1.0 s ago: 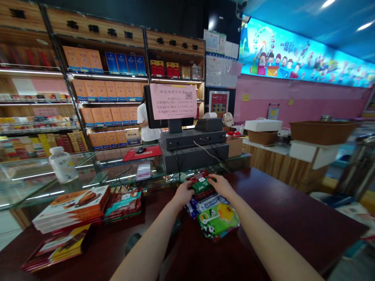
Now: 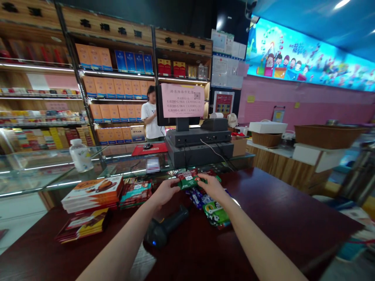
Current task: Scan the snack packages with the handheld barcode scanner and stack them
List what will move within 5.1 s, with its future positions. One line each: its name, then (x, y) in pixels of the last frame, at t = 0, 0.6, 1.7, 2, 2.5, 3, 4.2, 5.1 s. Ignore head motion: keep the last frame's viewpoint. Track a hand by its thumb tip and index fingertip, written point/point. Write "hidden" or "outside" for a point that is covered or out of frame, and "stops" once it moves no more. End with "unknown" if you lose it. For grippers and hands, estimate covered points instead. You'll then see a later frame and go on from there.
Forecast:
red and green chocolate packet: (187, 180) (162, 181) (153, 184) (156, 183) (156, 189) (155, 188) (151, 190) (147, 194)
right hand: (199, 182)/(195, 175) (175, 189)/(172, 176) (173, 196)/(166, 181) (177, 190)/(168, 181) (173, 190)/(170, 187) (170, 187)/(171, 186) (166, 198)/(162, 180) (165, 201)/(158, 184)

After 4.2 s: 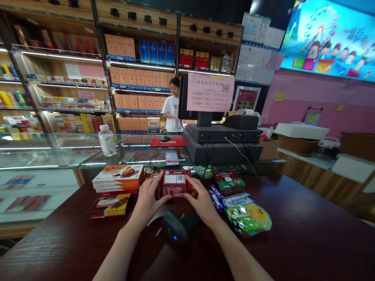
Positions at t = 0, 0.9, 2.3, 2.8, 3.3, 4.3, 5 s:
red and green chocolate packet: (174, 183) (170, 187) (158, 183) (156, 182) (156, 183) (157, 183) (159, 183)
black handheld barcode scanner: (181, 226) (181, 226) (181, 225) (180, 208) (186, 194) (183, 204) (180, 222)
left hand: (168, 194)/(163, 172) (165, 196)/(164, 174) (151, 192)/(149, 172) (149, 191)/(147, 171) (149, 192)/(147, 173) (151, 192)/(149, 172) (154, 192)/(150, 172)
right hand: (187, 194)/(185, 175) (187, 196)/(181, 178) (191, 238)/(177, 214) (189, 220)/(183, 200) (192, 206)/(189, 186) (192, 215)/(186, 185) (191, 235)/(178, 207)

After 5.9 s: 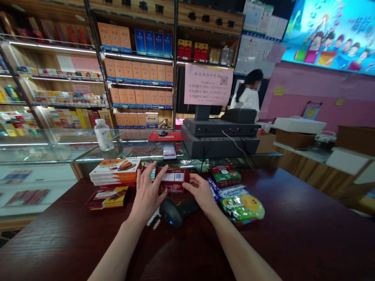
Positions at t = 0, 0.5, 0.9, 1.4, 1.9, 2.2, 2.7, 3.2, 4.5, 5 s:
red and green chocolate packet: (174, 180) (175, 178) (173, 178) (172, 177) (171, 176) (168, 176) (169, 174) (170, 172) (158, 172) (156, 172)
left hand: (163, 188)/(166, 167) (168, 188)/(161, 164) (161, 179)/(155, 172) (157, 180)/(155, 179) (152, 182)/(154, 180) (149, 184)/(154, 179) (153, 182)/(156, 177) (148, 187)/(158, 172) (147, 183)/(148, 172) (145, 182)/(148, 174)
right hand: (183, 184)/(183, 177) (185, 181)/(187, 177) (185, 181)/(186, 177) (189, 180)/(188, 180) (189, 183)/(183, 175) (187, 182)/(182, 173) (182, 186)/(183, 172) (182, 184)/(183, 171) (169, 181)/(168, 169) (166, 179)/(166, 168)

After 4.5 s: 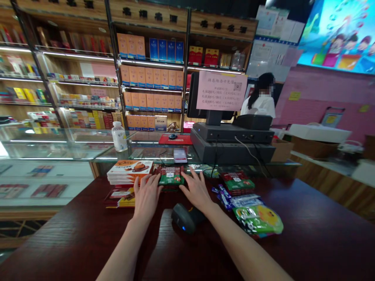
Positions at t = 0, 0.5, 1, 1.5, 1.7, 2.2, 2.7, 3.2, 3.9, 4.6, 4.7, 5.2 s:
left hand: (160, 186)/(161, 175) (158, 185)/(161, 177) (160, 186)/(164, 180) (160, 185)/(164, 181) (161, 185)/(165, 179) (167, 186)/(172, 180) (168, 187)/(172, 180) (169, 188)/(172, 180) (168, 187)/(172, 181) (168, 188)/(173, 181) (168, 188)/(173, 181) (174, 185)/(179, 179)
right hand: (181, 185)/(180, 173) (178, 183)/(178, 172) (176, 184)/(176, 174) (178, 185)/(177, 174) (184, 186)/(183, 175) (206, 191)/(202, 180) (211, 191)/(206, 182) (211, 190)/(206, 182) (213, 191)/(207, 183) (217, 191)/(211, 182) (219, 190)/(213, 182) (235, 187)/(230, 179)

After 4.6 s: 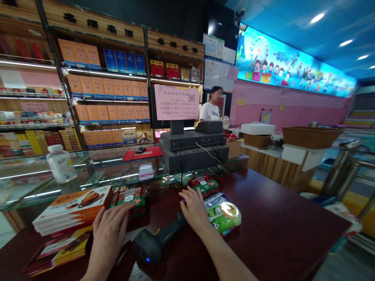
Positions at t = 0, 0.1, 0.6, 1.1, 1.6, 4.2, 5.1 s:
red and green chocolate packet: (204, 184) (204, 184) (204, 184) (202, 185) (201, 185) (184, 187) (155, 190)
left hand: (127, 216)/(133, 207) (127, 216)/(133, 207) (135, 210)/(141, 202) (168, 193)/(174, 188) (194, 191)/(193, 183) (179, 192)/(180, 188) (140, 207)/(143, 193)
right hand: (184, 202)/(178, 194) (185, 201)/(179, 193) (200, 192)/(196, 186) (207, 190)/(205, 183) (210, 188)/(209, 181) (192, 190)/(189, 189) (172, 200)/(166, 191)

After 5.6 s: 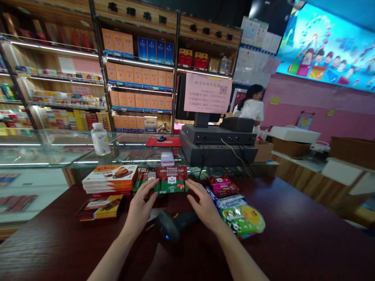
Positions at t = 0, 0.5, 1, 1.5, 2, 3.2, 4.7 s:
red and green chocolate packet: (172, 179) (174, 179) (174, 179) (176, 178) (179, 178) (175, 193) (173, 186)
left hand: (156, 192)/(158, 180) (159, 196)/(160, 181) (159, 195)/(160, 180) (158, 194)/(163, 179) (160, 195)/(165, 180) (160, 191)/(156, 189) (165, 201)/(162, 178)
right hand: (190, 196)/(184, 181) (195, 195)/(187, 181) (196, 197)/(187, 181) (201, 192)/(192, 180) (202, 193)/(196, 182) (193, 190)/(194, 186) (184, 200)/(187, 178)

